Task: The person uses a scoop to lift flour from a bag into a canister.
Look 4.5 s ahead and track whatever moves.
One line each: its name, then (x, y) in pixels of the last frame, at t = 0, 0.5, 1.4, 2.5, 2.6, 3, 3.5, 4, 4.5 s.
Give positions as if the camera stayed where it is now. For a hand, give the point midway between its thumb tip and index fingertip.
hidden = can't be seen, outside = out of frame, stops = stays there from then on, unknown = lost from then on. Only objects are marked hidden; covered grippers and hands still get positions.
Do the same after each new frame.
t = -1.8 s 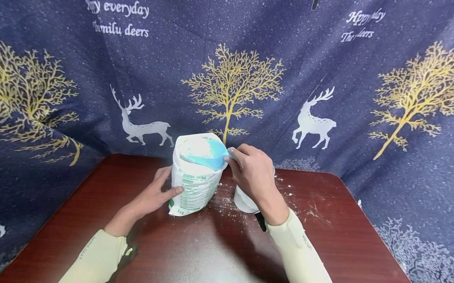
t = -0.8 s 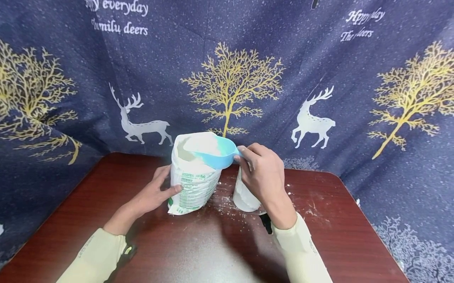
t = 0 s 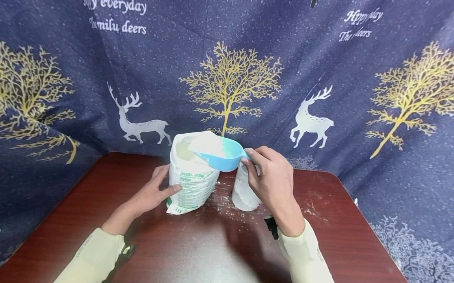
blue plastic scoop: (224, 156) (234, 156) (252, 158) (276, 164) (278, 164) (285, 168) stops
right hand: (242, 153) (252, 154) (271, 158) (298, 164) (301, 165) (307, 168) (308, 170) (308, 170) (305, 167)

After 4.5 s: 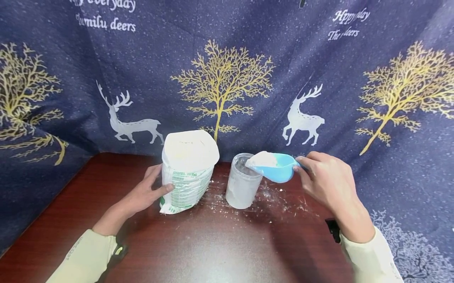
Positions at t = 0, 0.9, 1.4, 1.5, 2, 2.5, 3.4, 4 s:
blue plastic scoop: (276, 167) (269, 164) (266, 164) (266, 163) (264, 163) (262, 162) (259, 162) (257, 161)
right hand: (297, 164) (291, 162) (287, 160) (287, 160) (284, 158) (281, 156) (276, 152) (273, 150)

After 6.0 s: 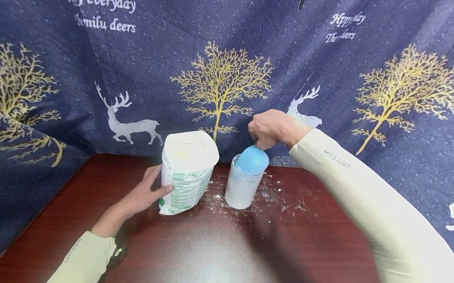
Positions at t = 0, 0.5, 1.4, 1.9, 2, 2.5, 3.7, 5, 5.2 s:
blue plastic scoop: (253, 160) (254, 159) (258, 156) (259, 154) (259, 154) (257, 152) (237, 148) (220, 149) (218, 150)
right hand: (263, 143) (266, 142) (271, 141) (273, 142) (274, 141) (275, 141) (256, 137) (237, 137) (235, 139)

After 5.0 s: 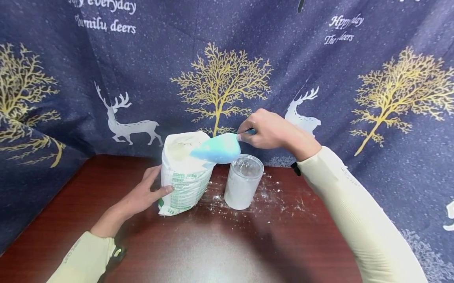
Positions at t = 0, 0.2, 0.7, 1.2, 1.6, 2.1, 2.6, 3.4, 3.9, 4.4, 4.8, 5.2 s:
blue plastic scoop: (220, 149) (218, 151) (210, 155) (202, 155) (199, 156) (191, 156) (187, 156) (186, 156) (187, 157) (190, 156) stops
right hand: (237, 138) (235, 139) (227, 145) (215, 142) (211, 141) (200, 144) (195, 146) (195, 151) (196, 151) (195, 149) (196, 148) (198, 146)

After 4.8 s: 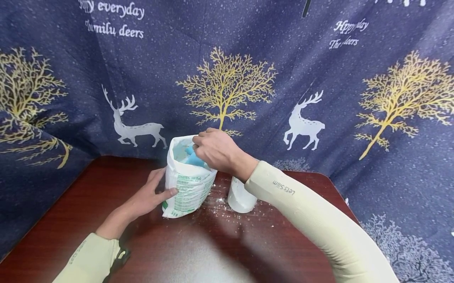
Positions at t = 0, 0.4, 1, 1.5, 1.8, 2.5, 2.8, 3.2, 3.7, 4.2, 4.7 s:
blue plastic scoop: (196, 157) (196, 156) (196, 155) (198, 154) (199, 153) (204, 152) (208, 150) (217, 147) (235, 147) (250, 151) (263, 156)
right hand: (200, 150) (203, 148) (205, 149) (207, 148) (211, 144) (220, 141) (225, 139) (235, 137) (254, 140) (269, 144) (283, 150)

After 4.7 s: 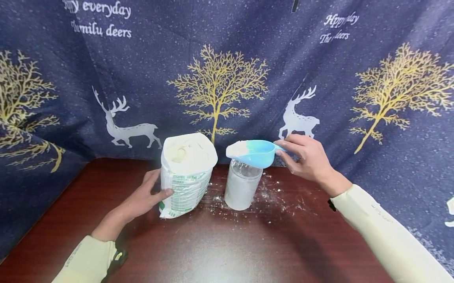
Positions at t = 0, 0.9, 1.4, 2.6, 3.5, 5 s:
blue plastic scoop: (256, 153) (270, 160) (269, 161) (264, 161) (258, 161) (255, 161)
right hand: (276, 147) (290, 153) (288, 154) (278, 150) (268, 148) (269, 147)

